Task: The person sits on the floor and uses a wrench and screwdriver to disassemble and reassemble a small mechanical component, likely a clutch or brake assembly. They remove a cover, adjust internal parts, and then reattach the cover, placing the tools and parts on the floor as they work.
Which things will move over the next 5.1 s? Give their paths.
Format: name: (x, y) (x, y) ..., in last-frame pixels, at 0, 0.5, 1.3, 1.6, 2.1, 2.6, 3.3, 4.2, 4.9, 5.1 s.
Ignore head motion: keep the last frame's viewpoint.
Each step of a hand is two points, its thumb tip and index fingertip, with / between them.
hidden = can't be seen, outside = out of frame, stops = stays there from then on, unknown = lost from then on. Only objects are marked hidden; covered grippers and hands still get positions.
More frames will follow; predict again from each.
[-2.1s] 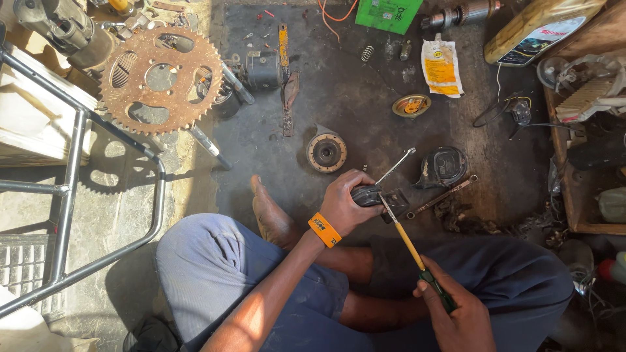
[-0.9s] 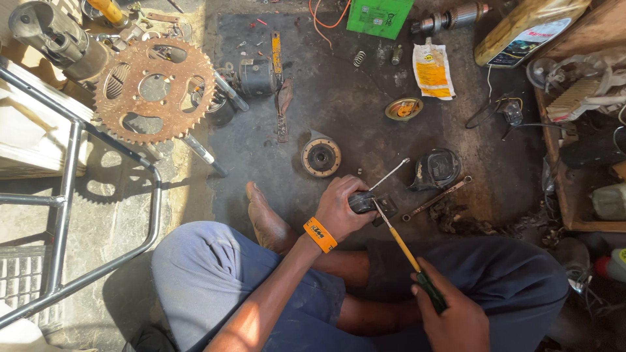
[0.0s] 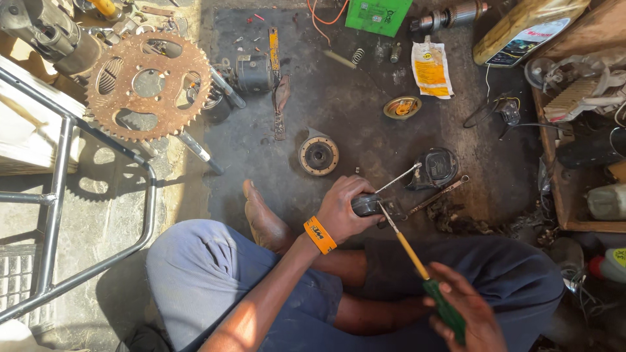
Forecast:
black snail horn with flared mouth: (369, 205) (367, 206) (371, 207) (371, 205) (371, 205) (379, 206) (381, 201) (377, 191) (362, 197) (360, 197)
green-handled screwdriver with yellow shaft: (420, 268) (417, 269) (420, 274) (417, 269) (418, 264) (419, 266) (425, 257) (425, 253) (418, 256) (407, 256)
small open-ended wrench: (397, 179) (395, 180) (402, 182) (400, 180) (400, 179) (411, 182) (413, 178) (405, 167) (390, 172) (388, 173)
left hand: (380, 220)/(371, 196) (379, 220)/(369, 198) (383, 222)/(375, 198) (381, 221)/(374, 198) (383, 220)/(374, 198) (390, 221)/(383, 197) (394, 218)/(386, 194) (391, 207)/(381, 183) (377, 210)/(366, 190) (374, 212)/(362, 190)
right hand: (444, 285)/(433, 269) (432, 286)/(435, 272) (444, 291)/(429, 272) (421, 291)/(425, 268) (425, 294)/(432, 269) (429, 290)/(412, 274) (434, 276)/(435, 259) (466, 260)/(442, 243) (447, 261)/(437, 250) (436, 265)/(419, 257)

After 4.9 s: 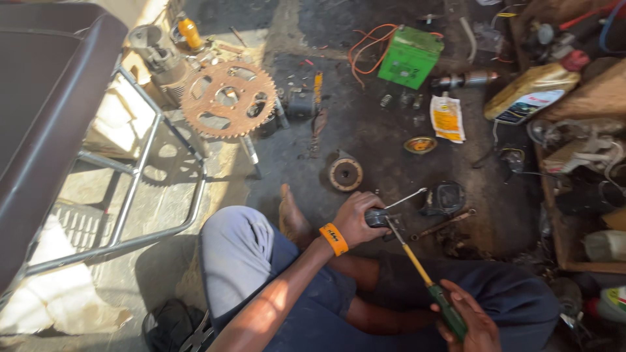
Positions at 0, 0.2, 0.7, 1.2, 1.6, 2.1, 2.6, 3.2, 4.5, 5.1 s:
black snail horn with flared mouth: (378, 218) (376, 219) (375, 220) (376, 221) (377, 223) (373, 225) (367, 227) (353, 224) (358, 241) (361, 243)
green-handled screwdriver with yellow shaft: (424, 277) (415, 277) (419, 280) (409, 283) (407, 286) (401, 221) (390, 203) (390, 203) (411, 303) (394, 308)
small open-ended wrench: (405, 199) (403, 200) (402, 199) (406, 203) (408, 205) (404, 211) (393, 216) (364, 213) stops
left hand: (389, 232)/(381, 212) (387, 234)/(378, 212) (384, 234)/(378, 212) (385, 235)/(380, 213) (387, 237)/(382, 216) (383, 243)/(378, 220) (377, 244)/(373, 222) (365, 236)/(358, 220) (365, 256)/(365, 243) (369, 258)/(364, 243)
right hand: (452, 293)/(443, 283) (441, 297)/(424, 289) (450, 296)/(436, 285) (415, 298)/(410, 290) (401, 300)/(404, 297) (391, 215)/(399, 217) (404, 208)/(372, 215) (379, 220)/(372, 214) (425, 334)/(428, 321) (405, 340)/(401, 332)

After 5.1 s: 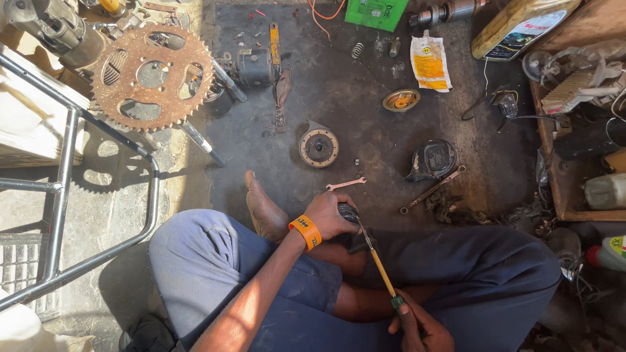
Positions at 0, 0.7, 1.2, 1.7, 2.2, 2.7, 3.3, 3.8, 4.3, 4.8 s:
green-handled screwdriver with yellow shaft: (387, 283) (388, 278) (396, 271) (399, 269) stops
right hand: (403, 304)/(399, 296) (396, 302)/(398, 291) (418, 278)/(418, 284) (403, 280)/(423, 289) (406, 268)/(422, 274) (405, 269)/(421, 278) (415, 286)/(418, 282) (416, 284)/(418, 287) (410, 289)/(424, 290) (422, 283)/(424, 291)

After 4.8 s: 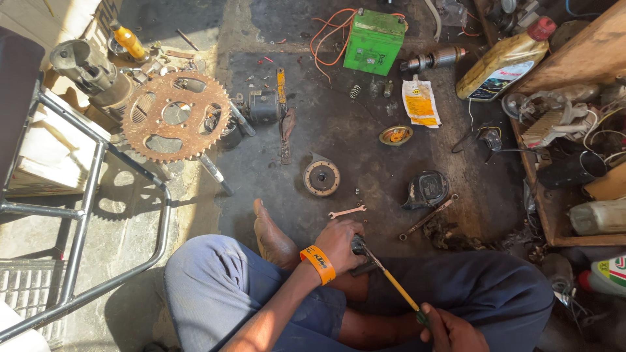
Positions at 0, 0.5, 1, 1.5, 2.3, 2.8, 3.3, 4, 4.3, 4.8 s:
black snail horn with flared mouth: (358, 248) (357, 249) (358, 249) (357, 249) (354, 248) (354, 251) (346, 233) (335, 222) (339, 225) (347, 237)
green-handled screwdriver with yellow shaft: (403, 293) (403, 295) (402, 296) (404, 294) (400, 295) (397, 301) (392, 292) (356, 209) stops
black plastic horn cover: (427, 189) (427, 189) (427, 189) (427, 189) (427, 189) (427, 189) (427, 189) (427, 189) (426, 191) (373, 170)
left hand: (364, 259)/(361, 236) (363, 260)/(360, 236) (363, 259)/(361, 235) (362, 261)/(360, 236) (358, 260)/(354, 235) (357, 262)/(357, 237) (352, 247)/(348, 224) (338, 232)/(338, 211) (335, 232)/(335, 213) (344, 242)/(339, 220)
right hand: (424, 311)/(427, 321) (411, 313)/(425, 307) (411, 315)/(418, 319) (421, 313)/(422, 316) (406, 321)/(418, 300) (405, 319)/(399, 315) (407, 311)/(397, 312) (381, 210)/(383, 197) (424, 189)/(461, 175) (369, 165)/(385, 154)

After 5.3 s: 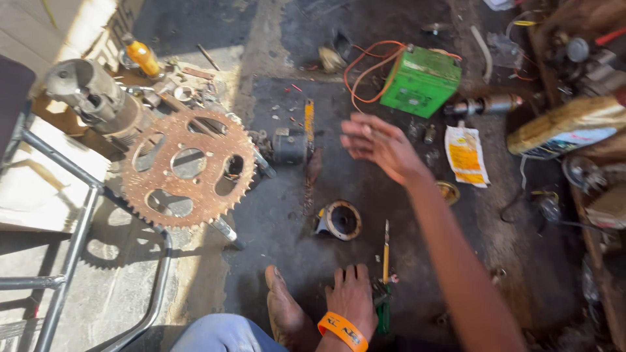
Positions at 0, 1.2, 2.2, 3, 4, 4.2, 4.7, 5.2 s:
black snail horn with flared mouth: (374, 296) (356, 286) (362, 284) (354, 270) (366, 289) (368, 288) (354, 277) (347, 255)
green-handled screwdriver with yellow shaft: (385, 274) (385, 274) (385, 274) (406, 261) (411, 266) stops
round horn housing with tan rim: (340, 220) (340, 220) (340, 220) (340, 220) (335, 108) (319, 81) stops
long ring spanner: hidden (468, 269) (347, 100) stops
left hand: (364, 307)/(361, 278) (356, 287)/(352, 262) (360, 296)/(355, 265) (343, 274)/(347, 256) (358, 299)/(354, 263) (363, 301)/(357, 260) (357, 290)/(342, 258) (335, 220)/(347, 232)
right hand: (354, 111)/(339, 95) (454, 232)/(466, 239) (390, 266)/(392, 263) (405, 293)/(418, 284) (321, 115)/(356, 88) (353, 173)/(358, 157) (387, 287)/(390, 268) (410, 255)/(405, 258)

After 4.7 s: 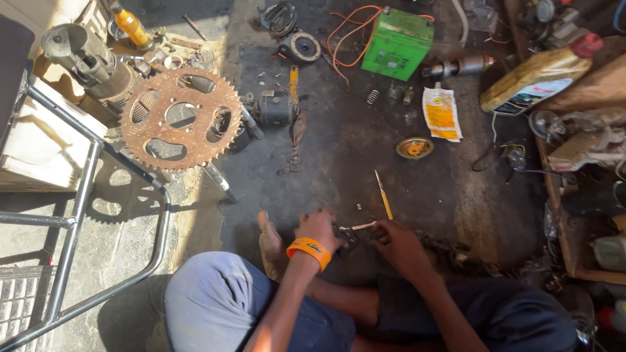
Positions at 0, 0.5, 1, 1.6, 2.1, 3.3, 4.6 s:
black snail horn with flared mouth: (342, 236) (335, 212) (332, 213) (332, 213) (335, 214) (330, 213) (353, 257)
left hand: (345, 247)/(331, 219) (323, 180)/(335, 193) (316, 181)/(332, 192) (317, 181)/(331, 187) (320, 182)/(332, 191) (318, 191)/(341, 198) (367, 223)/(375, 244)
right hand: (373, 244)/(376, 227) (393, 212)/(388, 215) (362, 214)/(362, 207) (393, 203)/(382, 201) (369, 218)/(370, 214) (363, 202)/(356, 209) (413, 212)/(411, 237)

